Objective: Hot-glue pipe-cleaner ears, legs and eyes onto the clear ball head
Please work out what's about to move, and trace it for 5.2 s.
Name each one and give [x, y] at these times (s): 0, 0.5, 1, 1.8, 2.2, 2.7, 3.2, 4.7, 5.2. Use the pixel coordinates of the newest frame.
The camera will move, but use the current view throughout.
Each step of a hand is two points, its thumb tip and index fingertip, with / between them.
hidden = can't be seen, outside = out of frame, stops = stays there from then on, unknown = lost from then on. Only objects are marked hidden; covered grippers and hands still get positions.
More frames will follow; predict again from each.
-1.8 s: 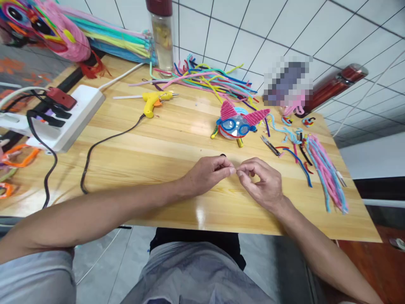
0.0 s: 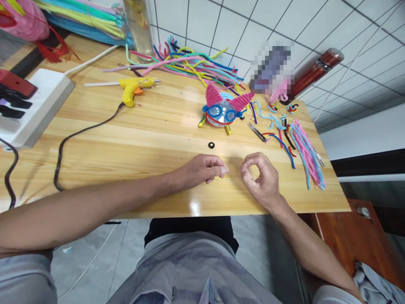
left hand: [230, 172]/[224, 176] [223, 165]/[222, 176] [207, 161]/[213, 153] [209, 163]/[214, 151] stops
right hand: [243, 167]/[245, 171] [228, 167]/[226, 169] [217, 143]/[217, 146] [218, 144]/[216, 145] [217, 144]/[215, 145] [217, 143]/[215, 145] [217, 144]/[215, 144] [219, 147]/[212, 144] [219, 147]/[213, 143]

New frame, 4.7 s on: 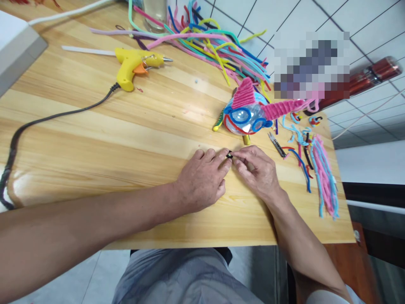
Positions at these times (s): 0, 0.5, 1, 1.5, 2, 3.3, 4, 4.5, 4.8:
yellow hot glue gun: [132, 62] [132, 62] [132, 62] [132, 62] [132, 62] [132, 62] [132, 62] outside [179, 8]
left hand: [222, 176]/[229, 160] [221, 176]/[229, 160] [222, 176]/[228, 160] [222, 173]/[221, 169] [225, 162]/[211, 171] unknown
right hand: [236, 160]/[228, 156] [236, 160]/[229, 155] [235, 160]/[227, 155] [252, 153]/[245, 153] [247, 150]/[242, 153] [243, 150]/[238, 154] [242, 152]/[239, 156] [244, 152]/[238, 157] [255, 169]/[245, 159]

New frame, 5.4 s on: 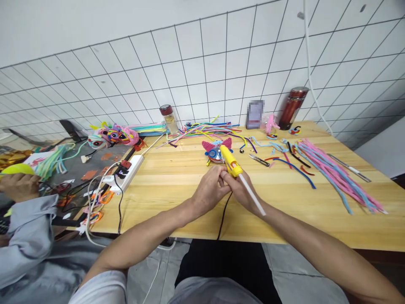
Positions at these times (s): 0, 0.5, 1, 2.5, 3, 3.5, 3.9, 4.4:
yellow hot glue gun: [231, 161] [244, 164] [245, 168] [245, 165] stops
left hand: [229, 182]/[228, 174] [219, 164]/[204, 143] [222, 164]/[212, 146] stops
right hand: [220, 171]/[220, 171] [234, 170]/[232, 170] [236, 171]/[233, 172] [236, 170]/[238, 177] stops

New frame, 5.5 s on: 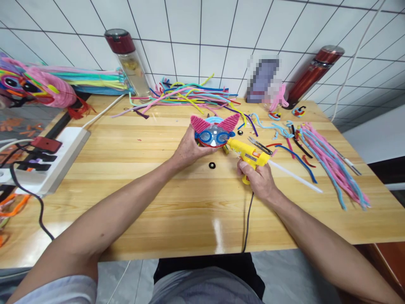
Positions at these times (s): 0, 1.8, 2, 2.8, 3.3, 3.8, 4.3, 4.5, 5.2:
clear ball head with pink ears and blue eye rings: [213, 136] [217, 136] [213, 134] [200, 125] [202, 125] [203, 126] [210, 132] stops
yellow hot glue gun: [251, 154] [237, 170] stops
small black pipe-cleaner eye: [240, 132] [240, 132] [240, 132] [240, 132] [240, 132] [240, 131] [230, 144] [230, 144] [232, 135]
right hand: [240, 163]/[241, 172] [232, 174]/[236, 180] [235, 172]/[237, 176] [239, 179]/[247, 169] [253, 142]/[253, 143] [243, 133]/[240, 132] [247, 136]/[244, 135] [247, 139]/[243, 137] [234, 137]/[232, 137]

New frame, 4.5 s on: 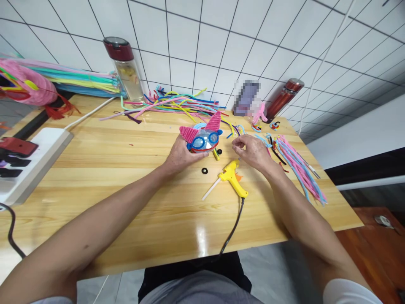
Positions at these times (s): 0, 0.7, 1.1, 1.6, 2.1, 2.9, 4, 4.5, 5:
small black pipe-cleaner eye: [220, 152] [223, 144] [221, 145] [221, 145] stops
left hand: [209, 154]/[199, 133] [207, 151]/[198, 131] [210, 157]/[205, 135] stops
right hand: [235, 147]/[231, 146] [225, 145]/[222, 145] [221, 150]/[223, 146] [222, 147]/[223, 147] [221, 145]/[223, 148] [220, 147]/[221, 146] [222, 147]/[221, 146] [222, 148]/[218, 148] [222, 148]/[218, 149]

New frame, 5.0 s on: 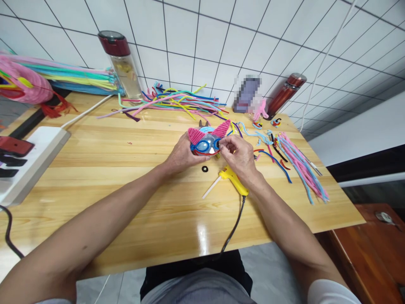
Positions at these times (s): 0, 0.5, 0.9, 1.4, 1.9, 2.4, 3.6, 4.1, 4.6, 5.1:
small black pipe-cleaner eye: [218, 144] [219, 144] [218, 145] [219, 143] [217, 143] [211, 140] [214, 143] [217, 145] stops
right hand: [222, 146]/[218, 146] [223, 146]/[220, 145] [223, 146]/[219, 147] [231, 145]/[229, 145] [227, 183]/[235, 172] [232, 181]/[233, 172] [230, 153]/[228, 148] [220, 147]/[215, 143] stops

